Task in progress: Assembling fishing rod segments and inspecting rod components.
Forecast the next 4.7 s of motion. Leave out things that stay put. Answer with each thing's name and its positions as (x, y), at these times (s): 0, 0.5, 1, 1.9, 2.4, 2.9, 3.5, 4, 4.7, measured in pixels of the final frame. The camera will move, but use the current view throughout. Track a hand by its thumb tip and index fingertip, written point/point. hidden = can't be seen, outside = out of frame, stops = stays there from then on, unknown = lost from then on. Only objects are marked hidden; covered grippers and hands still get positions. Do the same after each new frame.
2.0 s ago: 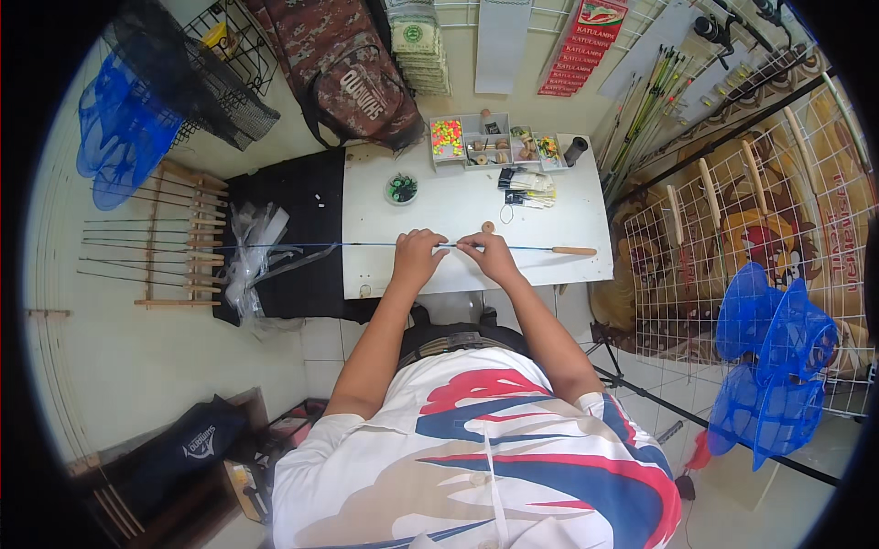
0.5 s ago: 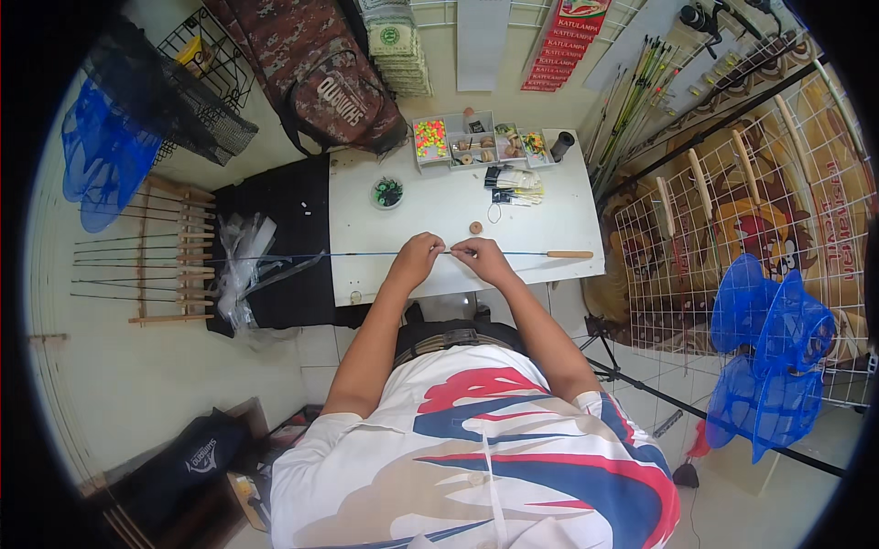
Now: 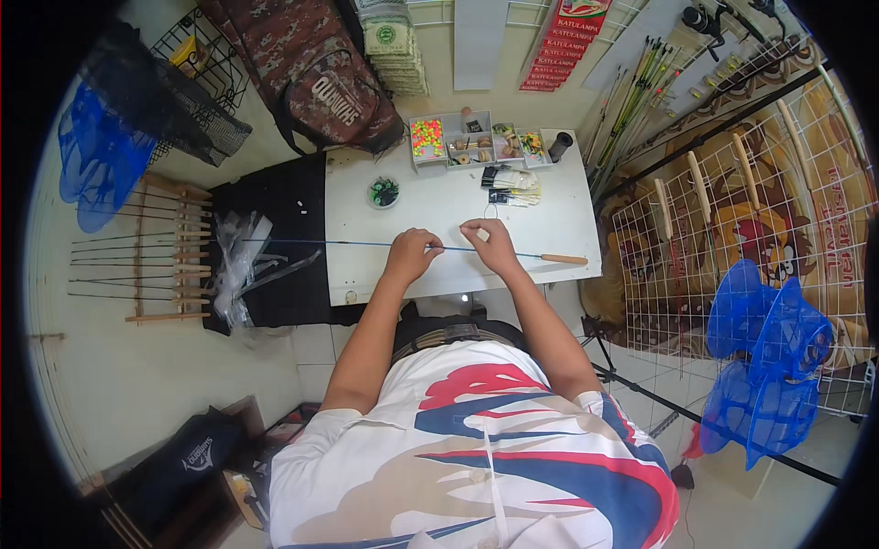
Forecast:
blue fishing rod with wooden handle: (404, 246) (416, 245) (398, 254) (412, 227) (414, 221) (414, 223) (413, 226) (414, 230) (412, 237)
left hand: (441, 253)/(438, 248) (438, 249)/(435, 241) (419, 258)/(417, 253) (428, 226)/(421, 210) (430, 220)/(423, 206) (431, 221)/(426, 207) (429, 224)/(427, 218) (424, 222)/(422, 220) (431, 236)/(430, 227)
right hand: (465, 232)/(466, 229) (475, 210)/(475, 209) (498, 184)/(497, 185) (439, 215)/(441, 209) (440, 211)/(443, 207) (444, 216)/(444, 212) (443, 225)/(438, 218) (443, 228)/(442, 223) (450, 222)/(453, 219)

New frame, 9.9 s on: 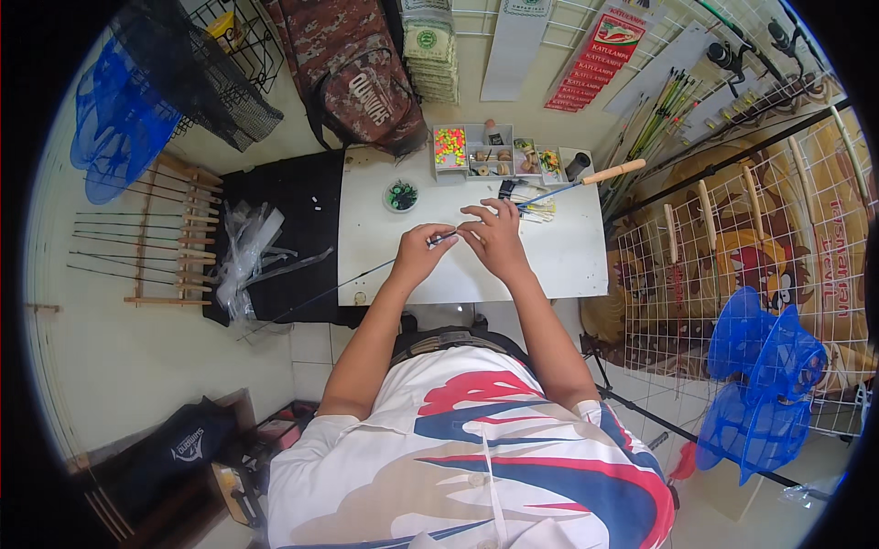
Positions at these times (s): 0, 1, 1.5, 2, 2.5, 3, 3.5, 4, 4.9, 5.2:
blue fishing rod with wooden handle: (434, 240) (435, 249) (434, 258) (424, 274) (415, 281) (399, 275) (384, 264) (381, 260) stops
left hand: (454, 239)/(451, 232) (455, 248)/(453, 244) (446, 245)/(446, 246) (409, 258)/(410, 258) (387, 279)/(385, 280) (388, 282)/(387, 282) (390, 268)/(389, 266) (387, 264)/(387, 262) (376, 259)/(375, 247) (377, 259)/(373, 247)
right hand: (464, 235)/(464, 232) (467, 251)/(466, 245) (469, 255)/(470, 251) (472, 271)/(473, 267) (472, 274)/(475, 272) (456, 270)/(451, 251) (399, 272)/(397, 266) (396, 262)/(398, 258) (397, 252)/(401, 250) (399, 251)/(403, 250)

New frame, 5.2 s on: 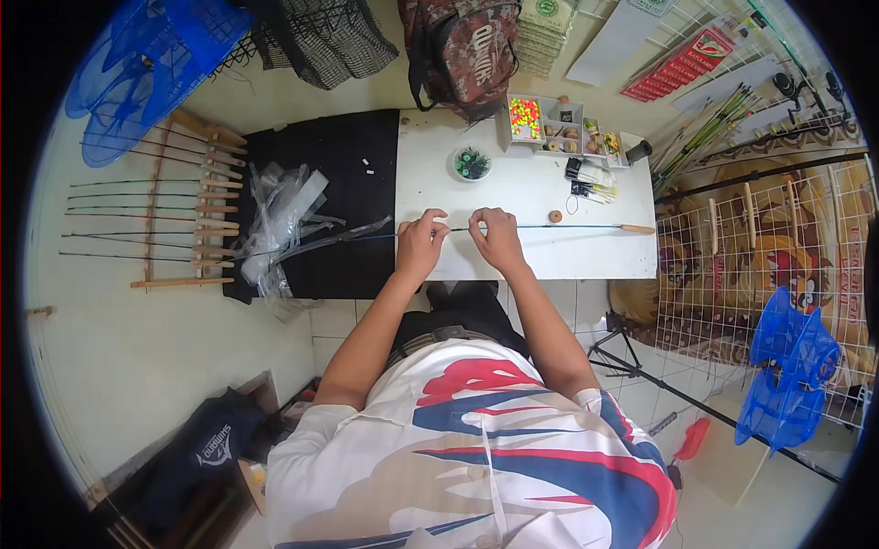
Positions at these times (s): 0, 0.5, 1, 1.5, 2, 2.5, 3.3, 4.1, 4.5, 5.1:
blue fishing rod with wooden handle: (448, 231) (447, 230) (446, 229) (445, 229) (447, 231) (448, 230) (448, 229) (451, 237) (462, 241) (499, 246)
left hand: (447, 231)/(443, 218) (448, 230)/(441, 217) (448, 230)/(442, 217) (449, 231)/(444, 219) (456, 246)/(453, 232) (458, 237)/(456, 231) (458, 239)/(453, 234) (437, 229)/(432, 226) (423, 239)/(418, 239) (434, 243)/(430, 242)
right hand: (472, 224)/(474, 223) (471, 225)/(475, 223) (468, 226)/(472, 224) (465, 231)/(467, 228) (465, 233)/(466, 232) (465, 234)/(468, 233) (465, 233)/(466, 232) (469, 241)/(469, 238) (487, 244)/(487, 243) (524, 246)/(521, 244)

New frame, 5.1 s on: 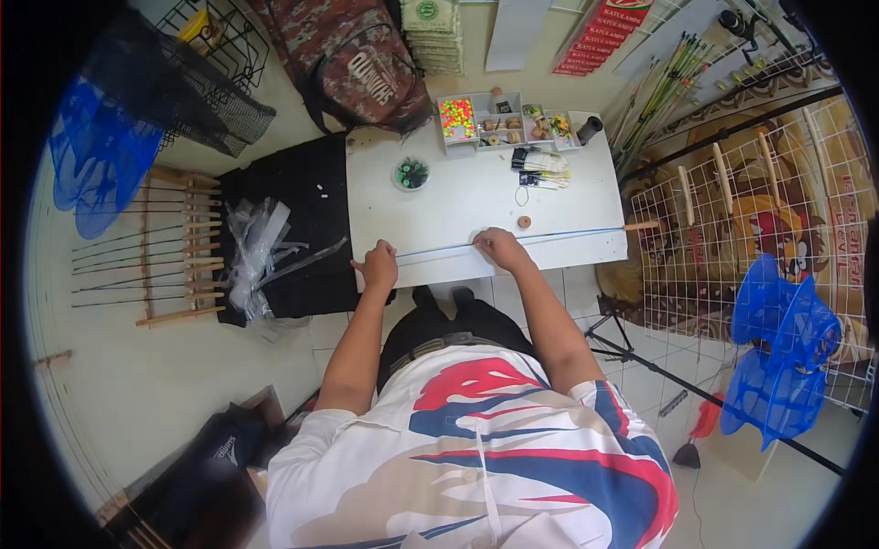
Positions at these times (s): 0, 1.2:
blue fishing rod with wooden handle: (455, 247) (474, 245)
left hand: (392, 252)/(390, 252) (421, 250)/(416, 251)
right hand: (479, 244)/(477, 242) (520, 239)/(517, 238)

